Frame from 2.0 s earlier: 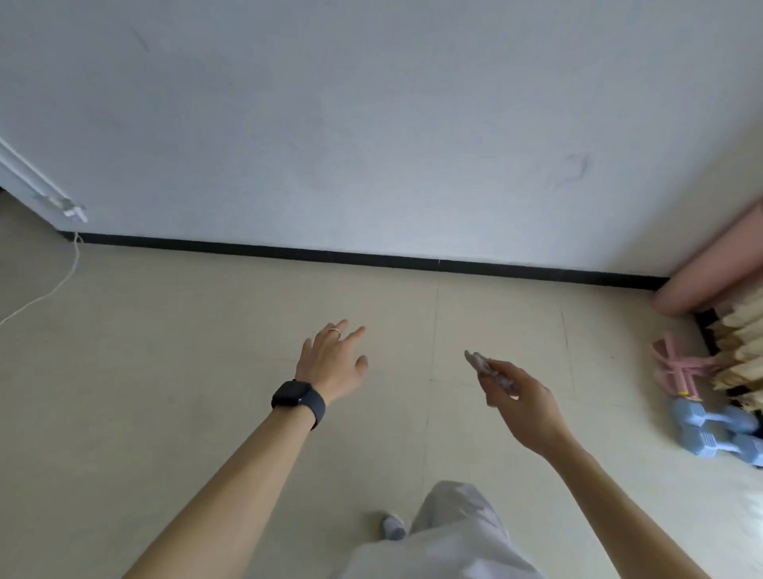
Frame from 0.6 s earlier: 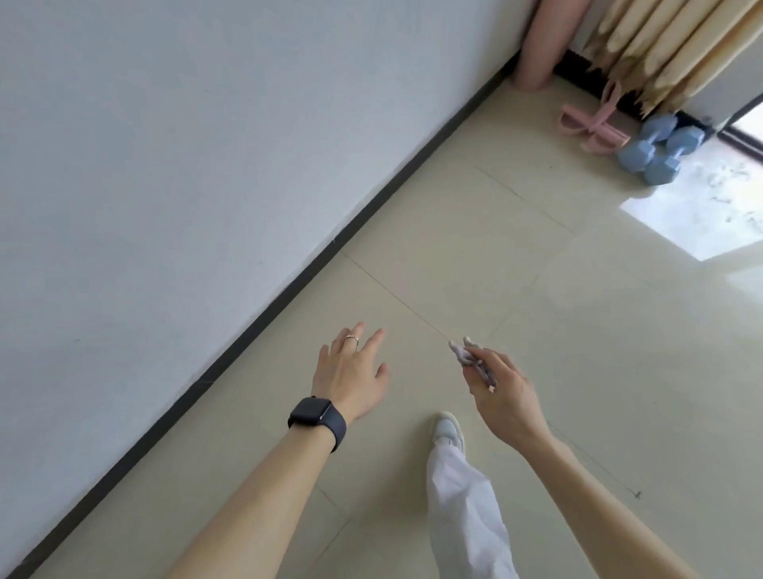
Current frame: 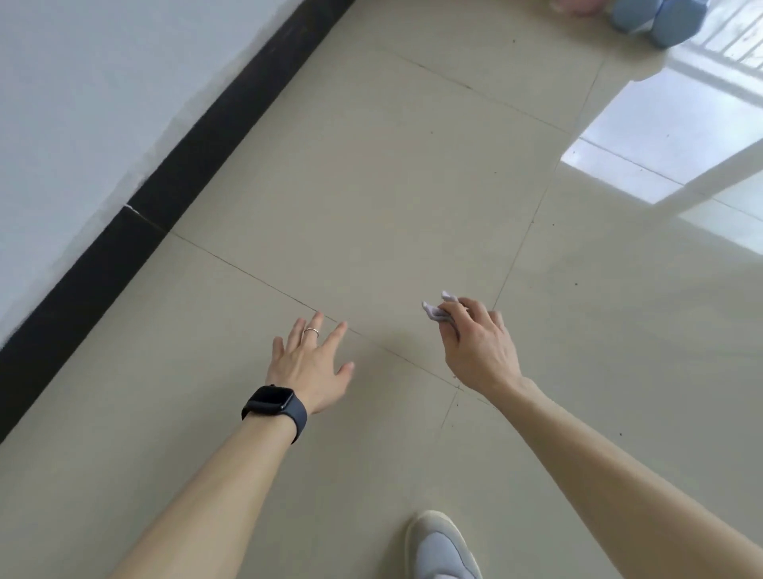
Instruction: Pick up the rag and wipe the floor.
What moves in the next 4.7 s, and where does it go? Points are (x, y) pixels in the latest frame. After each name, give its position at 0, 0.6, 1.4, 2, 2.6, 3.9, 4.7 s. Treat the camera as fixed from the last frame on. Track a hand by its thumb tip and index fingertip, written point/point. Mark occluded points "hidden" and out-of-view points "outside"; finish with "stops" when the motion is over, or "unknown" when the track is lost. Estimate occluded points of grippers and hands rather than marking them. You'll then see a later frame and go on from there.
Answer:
small grey-lilac rag: (441, 310) (455, 260) (372, 150) (259, 141) (263, 142) (448, 258) (288, 335)
left hand: (351, 357)/(344, 317) (384, 296)/(366, 261) (294, 266)/(228, 232) (288, 267)/(223, 235) (289, 270)/(223, 233) (301, 300)/(281, 275) (215, 444)/(169, 419)
right hand: (448, 321)/(437, 309) (443, 275)/(458, 249) (353, 165)/(366, 143) (253, 158)/(250, 136) (259, 152)/(253, 130) (431, 278)/(442, 250) (298, 353)/(276, 330)

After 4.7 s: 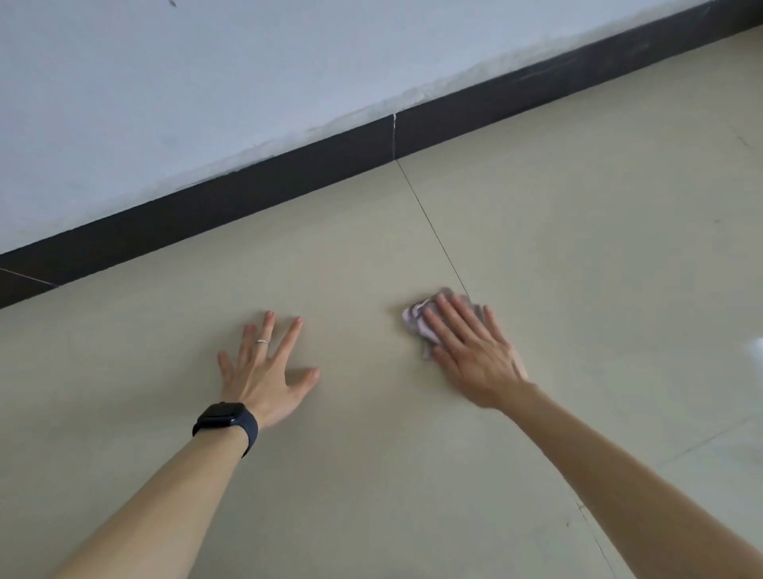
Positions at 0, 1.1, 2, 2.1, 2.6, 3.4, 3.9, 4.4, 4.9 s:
small grey-lilac rag: (440, 320) (388, 189) (287, 353) (281, 411) (348, 461) (507, 443) (436, 440) (269, 440) (202, 422)
left hand: (316, 367)/(297, 317) (314, 343)/(273, 297) (219, 412)/(193, 377) (224, 445)/(202, 407) (252, 478)/(241, 428) (336, 473)/(331, 419) (328, 476)/(328, 421) (176, 476)/(156, 436) (112, 437)/(103, 395)
right hand: (438, 344)/(431, 308) (371, 207)/(388, 182) (284, 382)/(276, 347) (290, 442)/(269, 412) (341, 497)/(341, 448) (502, 469)/(507, 425) (442, 469)/(436, 425) (284, 467)/(263, 433) (197, 458)/(197, 414)

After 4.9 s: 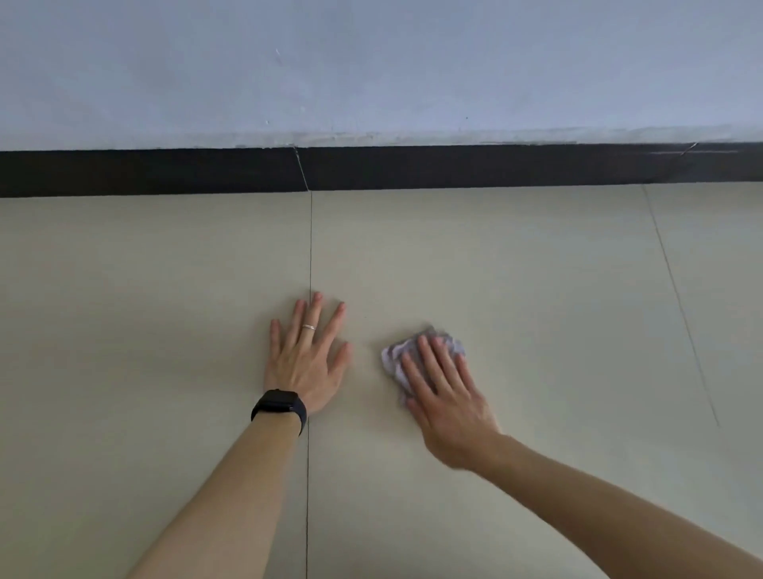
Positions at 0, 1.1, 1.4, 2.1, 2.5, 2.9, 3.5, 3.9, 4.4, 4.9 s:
small grey-lilac rag: (422, 362) (518, 204) (450, 221) (455, 307) (348, 339) (297, 456) (257, 499) (271, 375) (361, 254) (244, 237)
left hand: (344, 344)/(338, 303) (330, 268)/(321, 225) (331, 266)/(323, 225) (294, 286)/(290, 240) (239, 348)/(229, 301) (231, 357)/(224, 311) (230, 391)/(228, 342) (193, 319)/(186, 278) (179, 292)/(162, 251) (182, 292)/(166, 249)
right hand: (415, 393)/(414, 352) (488, 193)/(522, 198) (437, 240)/(448, 214) (428, 313)/(457, 294) (337, 361)/(349, 325) (293, 490)/(292, 445) (245, 536)/(251, 489) (257, 403)/(268, 363) (340, 264)/(367, 241) (238, 258)/(240, 228)

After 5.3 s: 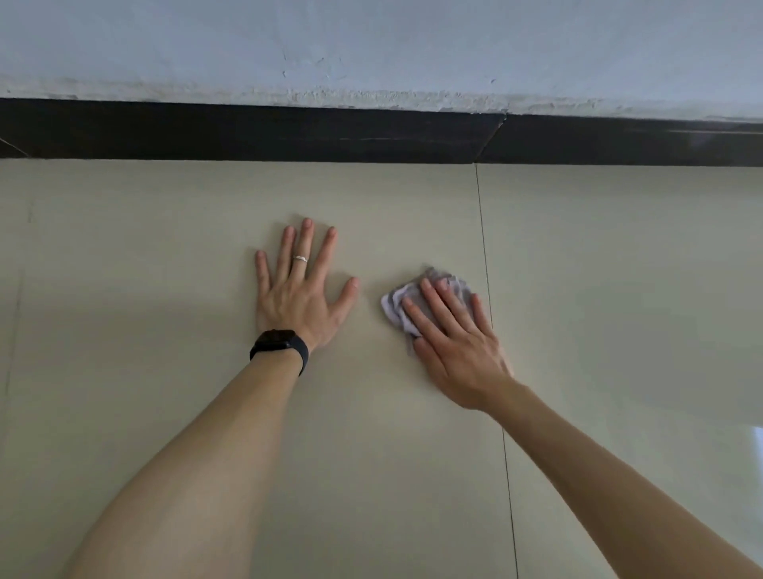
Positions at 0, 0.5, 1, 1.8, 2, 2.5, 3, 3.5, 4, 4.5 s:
small grey-lilac rag: (426, 304) (470, 415) (394, 540) (461, 365) (324, 404) (289, 338) (337, 184) (350, 280) (345, 336) (317, 575)
left hand: (350, 278)/(326, 227) (331, 415)/(305, 367) (323, 443)/(301, 392) (270, 434)/(258, 381) (236, 381)/(218, 332) (222, 347)/(196, 296) (223, 348)/(194, 296) (221, 343)/(193, 293) (212, 405)/(193, 363) (247, 559)/(211, 501)
right hand: (422, 333)/(414, 294) (467, 444)/(464, 399) outside/(383, 535) (426, 382)/(452, 345) (326, 443)/(313, 400) (291, 372)/(276, 333) (302, 194)/(333, 168) (326, 313)/(335, 272) (337, 370)/(334, 324) outside/(302, 578)

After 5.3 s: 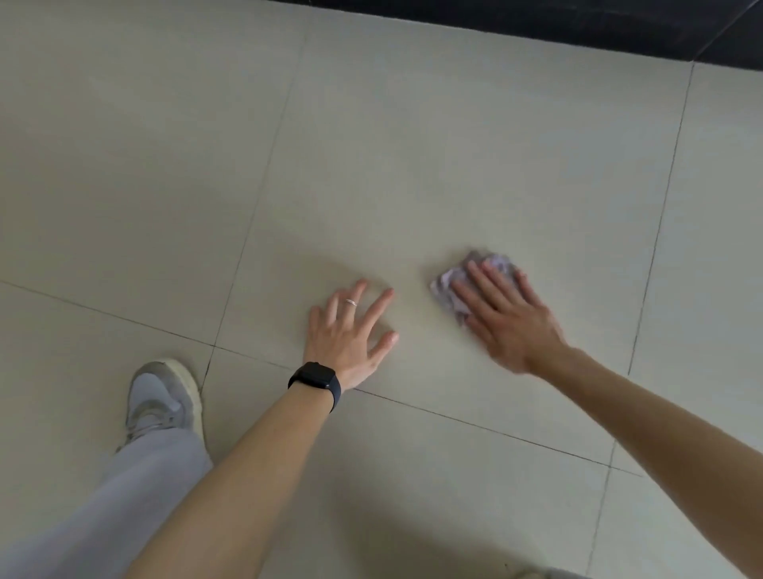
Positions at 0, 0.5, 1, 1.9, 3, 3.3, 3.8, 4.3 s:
small grey-lilac rag: (472, 284) (401, 297) (473, 310) (386, 200) (467, 52) (331, 20) (319, 127) (306, 150)
left hand: (391, 330)/(387, 289) (322, 258)/(327, 209) (359, 214)/(373, 168) (281, 140)/(292, 107) (274, 118)/(277, 78) (276, 120)/(278, 81) (277, 117)/(275, 74) (256, 137)/(254, 95)
right hand: (472, 316)/(462, 280) (378, 324)/(388, 284) (436, 305)/(476, 293) (370, 217)/(386, 189) (444, 63)/(475, 44) (307, 40)/(328, 9) (305, 153)/(311, 120) (291, 171)/(296, 140)

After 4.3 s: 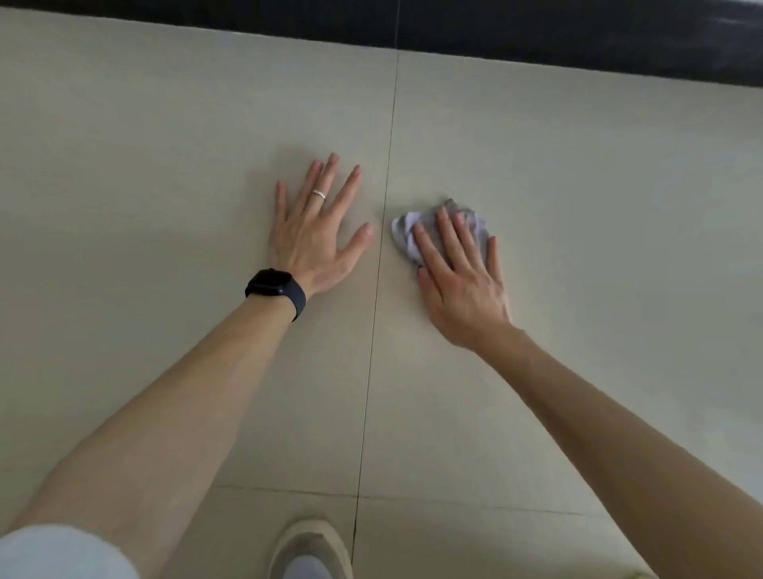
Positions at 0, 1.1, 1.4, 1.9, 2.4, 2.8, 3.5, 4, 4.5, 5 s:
small grey-lilac rag: (440, 236) (366, 343) (292, 384) (298, 318) (270, 260) (315, 60) (326, 320) (383, 303) (369, 363) (380, 411)
left hand: (367, 225)/(354, 171) (213, 409)/(195, 362) (212, 411)/(193, 360) (214, 265)/(188, 219) (204, 239)/(172, 193) (203, 240)/(171, 194) (207, 244)/(178, 198) (233, 286)/(211, 241) (298, 371)/(268, 308) (291, 369)/(267, 301)
right hand: (423, 264)/(420, 223) (350, 382)/(346, 334) (304, 418)/(278, 383) (315, 352)/(286, 319) (283, 296)/(258, 261) (271, 64)/(308, 35) (330, 357)/(312, 317) (370, 342)/(364, 296) (378, 402)/(360, 360) (382, 464)/(364, 412)

